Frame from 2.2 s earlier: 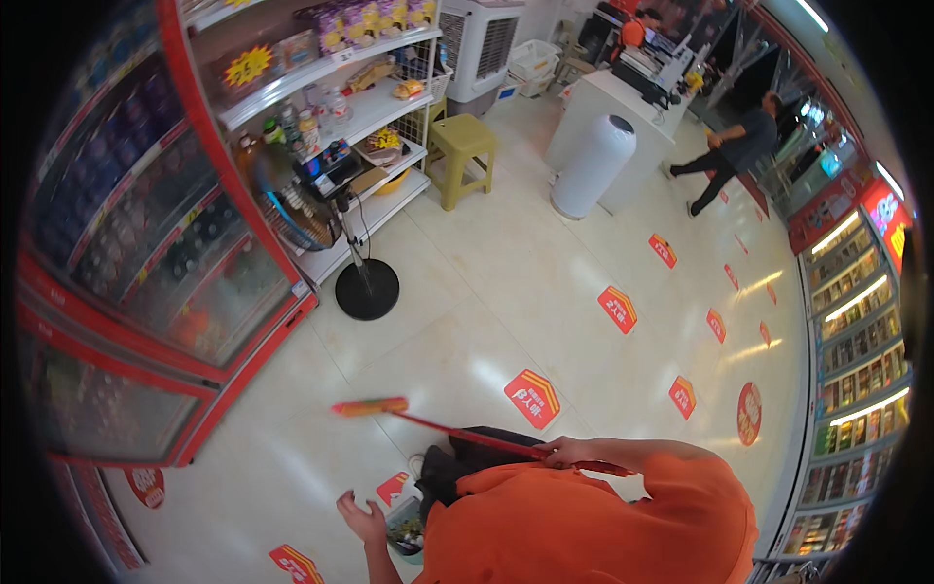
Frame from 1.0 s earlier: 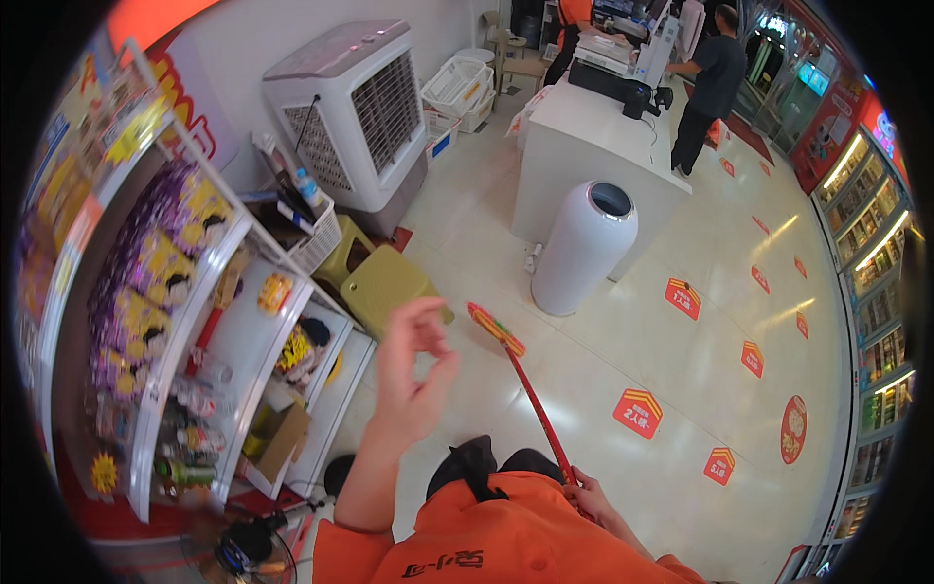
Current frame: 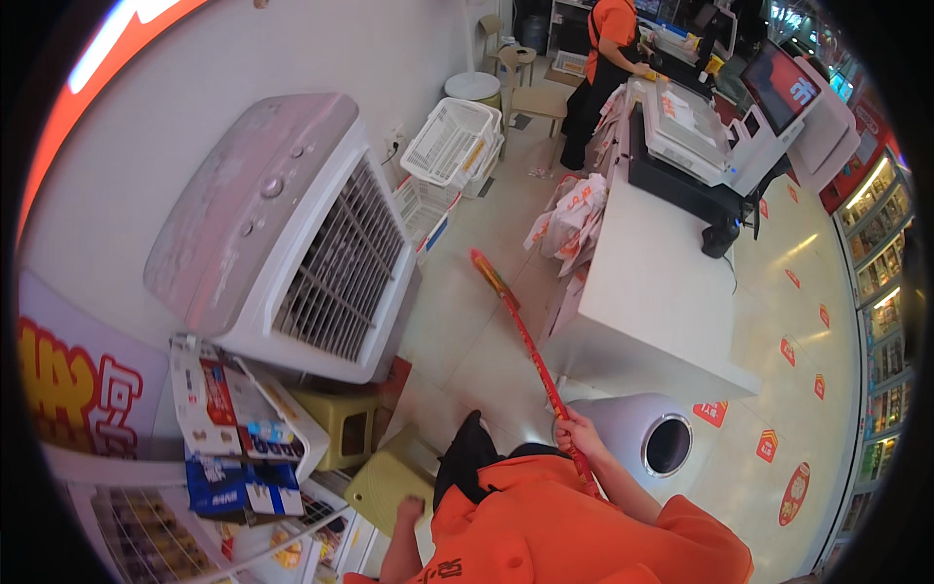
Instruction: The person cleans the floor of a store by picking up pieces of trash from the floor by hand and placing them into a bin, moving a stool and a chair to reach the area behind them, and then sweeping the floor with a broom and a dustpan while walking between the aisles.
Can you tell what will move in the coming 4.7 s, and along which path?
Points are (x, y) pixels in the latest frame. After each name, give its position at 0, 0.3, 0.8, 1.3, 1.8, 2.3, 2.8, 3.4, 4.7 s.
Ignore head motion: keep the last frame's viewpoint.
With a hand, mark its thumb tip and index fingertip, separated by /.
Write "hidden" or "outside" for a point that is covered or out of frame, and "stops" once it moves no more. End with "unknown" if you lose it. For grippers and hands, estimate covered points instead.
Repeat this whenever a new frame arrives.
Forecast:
red-handled broom: (537, 359) (541, 287) (543, 189) (541, 133) (539, 122) (542, 122) (545, 126) (557, 134) (575, 115)
white shopping basket: (450, 142) (450, 142) (450, 142) (461, 142) (461, 146) (463, 131) (471, 151) (473, 152) (471, 162)
left hand: (424, 507)/(421, 503) (424, 331)/(426, 330) (433, 246)/(431, 252) (442, 202)/(433, 217) (428, 199)/(420, 207) (443, 185)/(439, 190) (461, 191)/(458, 201) (465, 193)/(462, 203) (580, 117)/(588, 111)
right hand: (558, 421)/(556, 410) (555, 346)/(555, 335) (556, 218)/(557, 218) (579, 130)/(576, 138) (571, 92)/(571, 104) (570, 84)/(574, 99) (564, 79)/(569, 96) (577, 81)/(582, 101) (620, 93)/(611, 92)

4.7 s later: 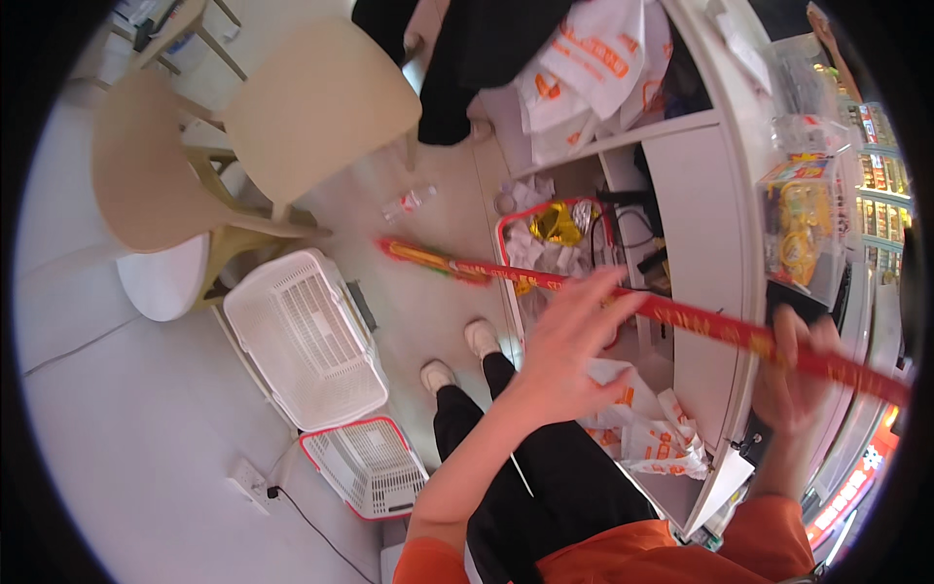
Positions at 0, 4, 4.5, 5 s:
red-handled broom: (562, 285) hidden hidden (383, 284)
crumpled white receipt paper: (524, 194) (529, 213) (518, 212) (549, 256)
right hand: (812, 318)/(795, 351) (525, 211)/(532, 208) (519, 213)/(523, 205) (546, 244)/(554, 242)

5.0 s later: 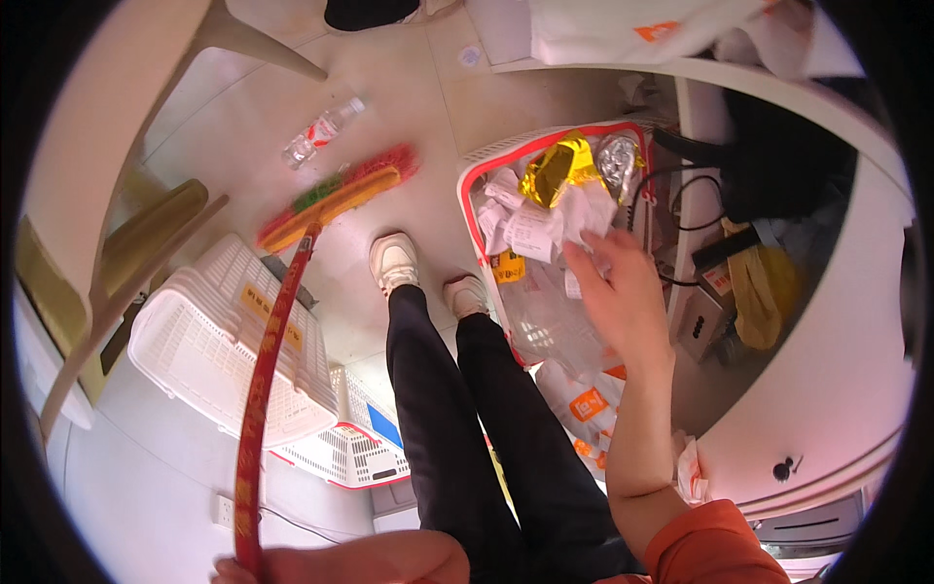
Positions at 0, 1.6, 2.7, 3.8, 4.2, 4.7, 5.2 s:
red-handled broom: (263, 372) hidden (360, 533) (446, 517) (457, 513) (485, 572) outside
red-rimmed basket full of trash: (552, 241) (552, 241) (552, 241) (520, 211) (419, 263) (383, 336) (383, 336)
clear plastic bottle with red label: (321, 133) (335, 143) (660, 341) hidden hidden hidden hidden
right hand: (576, 252)/(587, 234) (350, 172)/(350, 147) (625, 380)/(686, 366) (538, 315)/(548, 302) (460, 346)/(475, 334) (487, 489)/(484, 482) outside

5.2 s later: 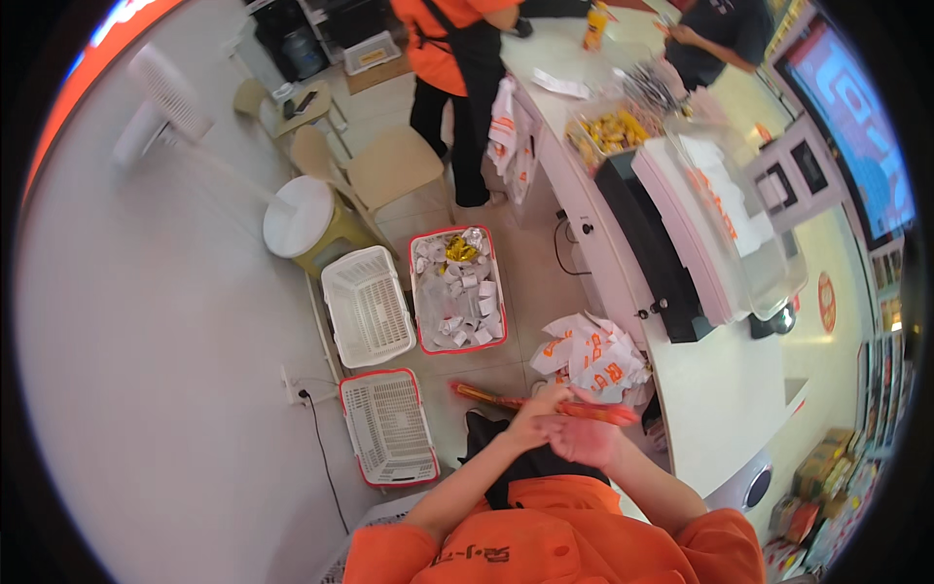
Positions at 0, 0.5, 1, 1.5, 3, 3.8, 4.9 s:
red-handled broom: (537, 406) (552, 410) (534, 328) (537, 295) (566, 302) (549, 234) (548, 261)
left hand: (565, 410)/(568, 396) (533, 432)/(530, 410) (469, 428)/(465, 419) (400, 442)/(397, 440) (381, 404)/(379, 403) (390, 435)/(385, 433) (382, 412)/(382, 413)
right hand: (576, 396)/(545, 422) (623, 410)/(614, 418) (585, 366)/(584, 370) (542, 349)/(545, 341) (607, 372)/(608, 358) (608, 268)/(595, 253) (602, 312)/(594, 292)

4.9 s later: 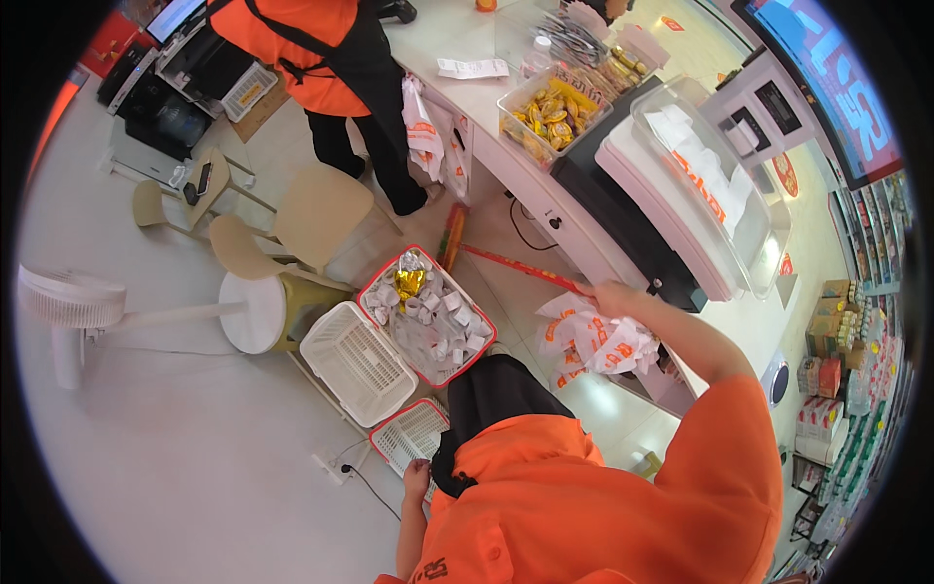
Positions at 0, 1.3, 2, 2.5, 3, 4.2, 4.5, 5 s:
red-handled broom: (522, 269) (567, 353) (552, 380) (550, 417) (607, 439) hidden hidden (602, 393)
red-rimmed basket full of trash: (425, 315) (425, 315) (425, 315) (425, 315) (425, 315) (429, 313) (431, 313) (488, 280)
left hand: (427, 464)/(427, 463) (424, 469)/(425, 470) (399, 464)/(396, 465) (417, 458)/(417, 457) (419, 459)/(419, 457) (446, 388)/(434, 393) (453, 385)/(435, 379) (510, 352)/(493, 345)
right hand: (594, 302)/(578, 284) (613, 404)/(607, 386) (566, 461)/(570, 448) (581, 497)/(584, 481) (657, 502)/(656, 493) (624, 408)/(626, 402) (620, 403)/(624, 399) (622, 400)/(625, 402)

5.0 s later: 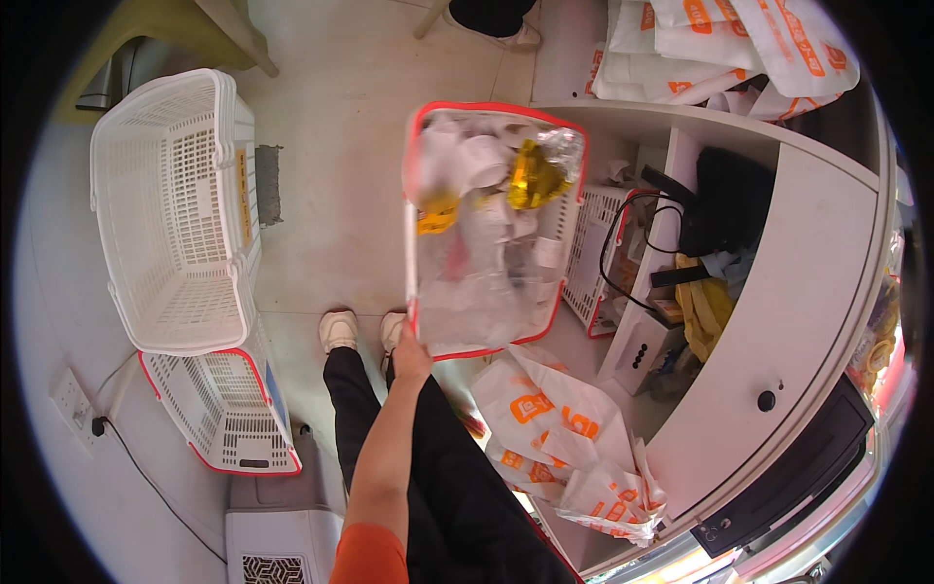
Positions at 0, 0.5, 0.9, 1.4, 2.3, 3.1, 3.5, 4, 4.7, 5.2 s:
red-handled broom: (528, 511) (527, 530) (519, 544) (458, 483) (477, 115) (558, 439) (586, 439) (613, 266) hidden hidden
red-rimmed basket full of trash: (489, 231) (555, 216) stops
left hand: (425, 347)/(406, 317) (464, 348)/(447, 312) (334, 448)/(314, 418) (317, 520)/(297, 501) outside/(342, 569) (320, 537)/(306, 520) (308, 521)/(296, 503) (224, 566)/(194, 519) unknown
right hand: (556, 548)/(554, 545) (554, 528)/(551, 531) (575, 566)/(569, 572) outside (582, 350)/(578, 301) (664, 486)/(659, 460) (688, 503)/(696, 471) (689, 483)/(685, 433) unknown

